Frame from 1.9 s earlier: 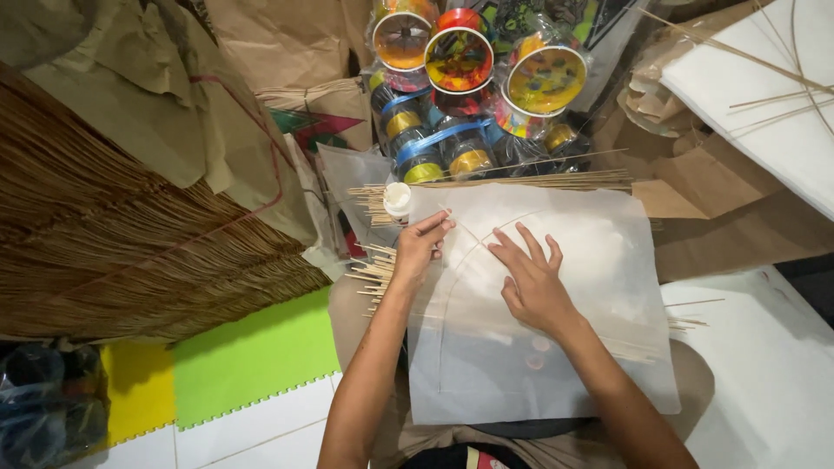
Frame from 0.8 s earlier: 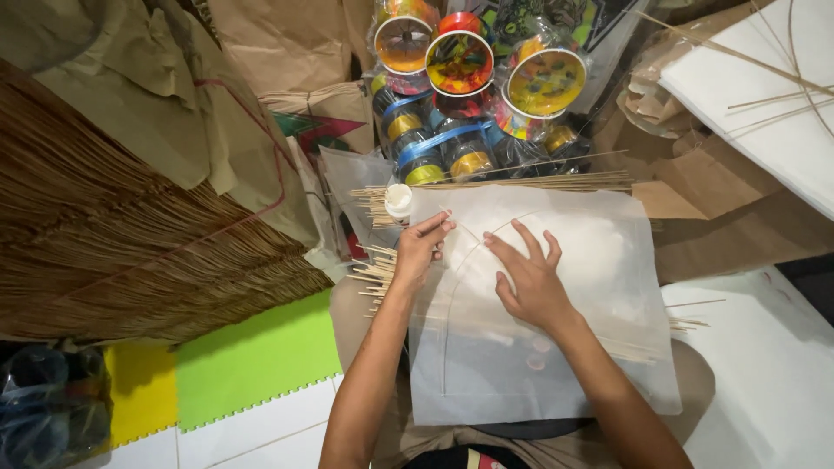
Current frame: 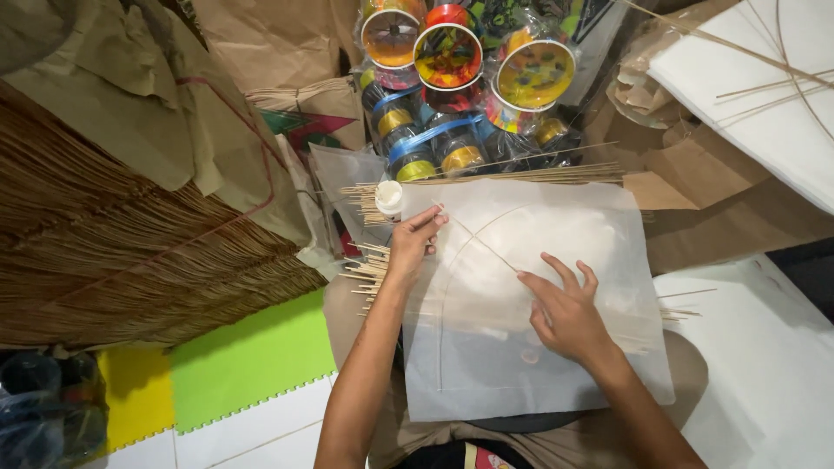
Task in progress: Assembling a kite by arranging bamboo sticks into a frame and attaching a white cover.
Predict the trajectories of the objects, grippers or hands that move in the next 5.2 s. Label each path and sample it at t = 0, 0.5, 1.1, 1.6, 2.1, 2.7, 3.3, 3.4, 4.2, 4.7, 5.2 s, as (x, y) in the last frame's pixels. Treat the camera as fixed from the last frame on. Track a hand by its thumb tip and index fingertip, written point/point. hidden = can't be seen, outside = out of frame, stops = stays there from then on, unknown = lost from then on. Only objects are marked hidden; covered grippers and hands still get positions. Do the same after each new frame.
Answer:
left hand: (444, 218)/(436, 207) (446, 220)/(439, 207) (445, 219)/(439, 206) (452, 229)/(456, 207) (473, 231)/(473, 232) (469, 227)/(464, 230) (463, 226)/(467, 224) (461, 221)/(469, 217) (488, 257)/(491, 253) stops
right hand: (537, 302)/(515, 271) (492, 250)/(498, 218) (488, 245)/(485, 220) (490, 241)/(487, 218) (488, 241)/(487, 218) (510, 260)/(509, 240) (534, 277)/(539, 255) (535, 277)/(540, 255) (532, 283)/(541, 262) (506, 287)/(506, 264) (521, 289)/(520, 273)

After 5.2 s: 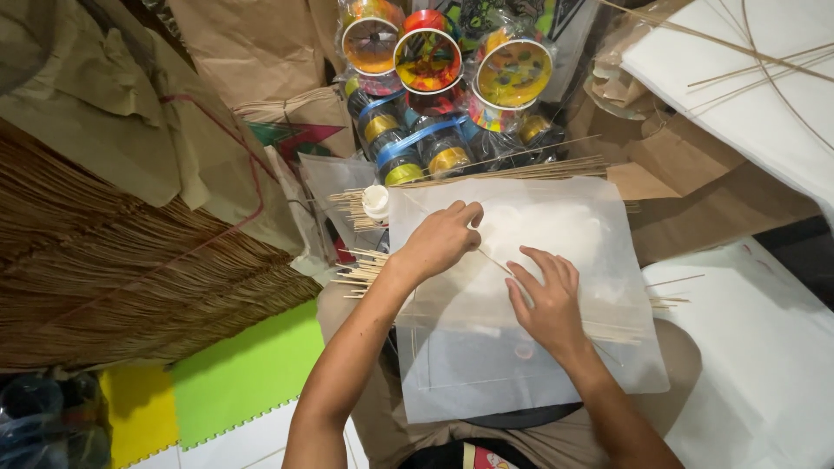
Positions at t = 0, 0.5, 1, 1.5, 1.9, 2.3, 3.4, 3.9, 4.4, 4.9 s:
right hand: (506, 280)/(504, 264) (499, 279)/(501, 266) (511, 293)/(500, 274) (512, 303)/(500, 276) (519, 307)/(507, 276) (535, 308)/(527, 282) (486, 276)/(485, 247) (505, 272)/(509, 259) (484, 252)/(489, 251) (525, 279)/(530, 280)

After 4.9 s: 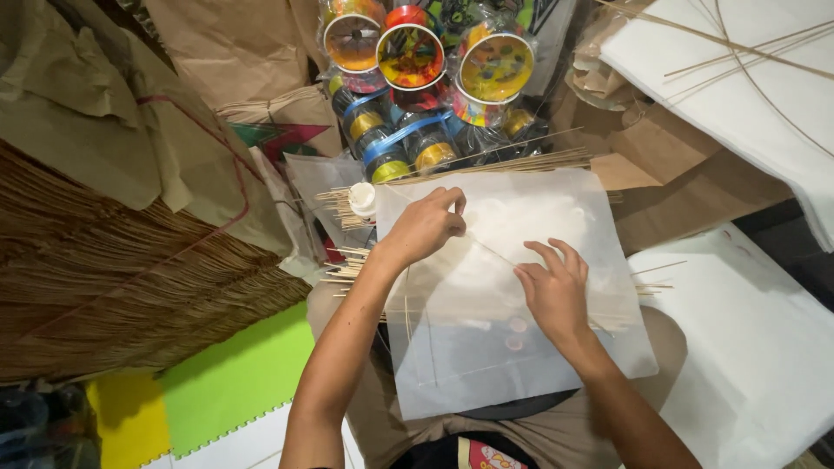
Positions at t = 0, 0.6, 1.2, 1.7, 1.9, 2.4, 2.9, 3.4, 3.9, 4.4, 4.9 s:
bamboo kite frame: (500, 258) (504, 259) (502, 262) (507, 267) (507, 267) (507, 267) (508, 272) (508, 273) (507, 276) (506, 268) (507, 265)
left hand: (458, 232)/(461, 232) (459, 233)/(462, 229) (483, 264)/(510, 228) (500, 262)/(528, 236) (498, 261)/(529, 228) (494, 263)/(528, 226) (495, 263)/(531, 225) (492, 263)/(529, 225) (492, 265)/(531, 228) (489, 255)/(524, 217) (488, 255)/(523, 213)
right hand: (514, 270)/(519, 271) (541, 287)/(543, 286) (533, 285)/(534, 285) (527, 284)/(529, 281) (519, 289)/(524, 269) (519, 292)/(520, 276) (577, 261)/(570, 228) (591, 257)/(577, 225) (605, 250)/(584, 224) (585, 287)/(586, 238) (536, 302)/(549, 251)

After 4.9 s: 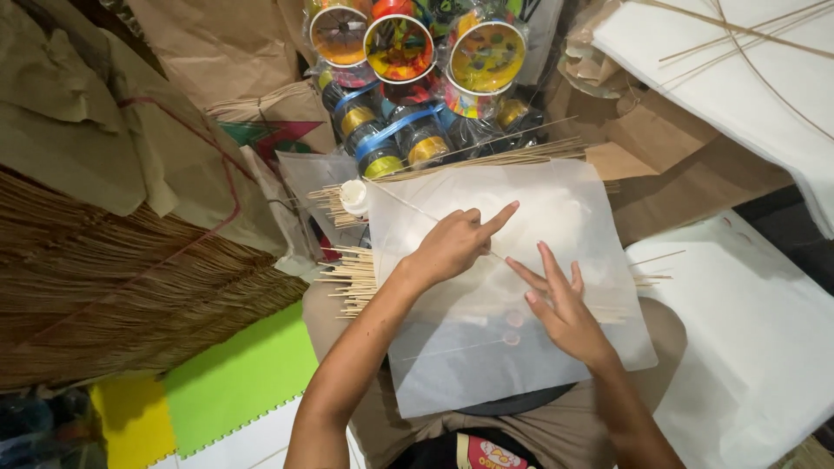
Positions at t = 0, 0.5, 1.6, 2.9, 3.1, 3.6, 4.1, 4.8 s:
left hand: (480, 248)/(513, 204) (481, 248)/(513, 203) (485, 248)/(507, 188) stops
right hand: (529, 292)/(541, 241) (523, 291)/(532, 244) (503, 269)/(515, 239) (530, 291)/(532, 264) (541, 296)/(542, 272) (622, 278)/(589, 249) (593, 287)/(577, 250) (543, 298)/(554, 254)

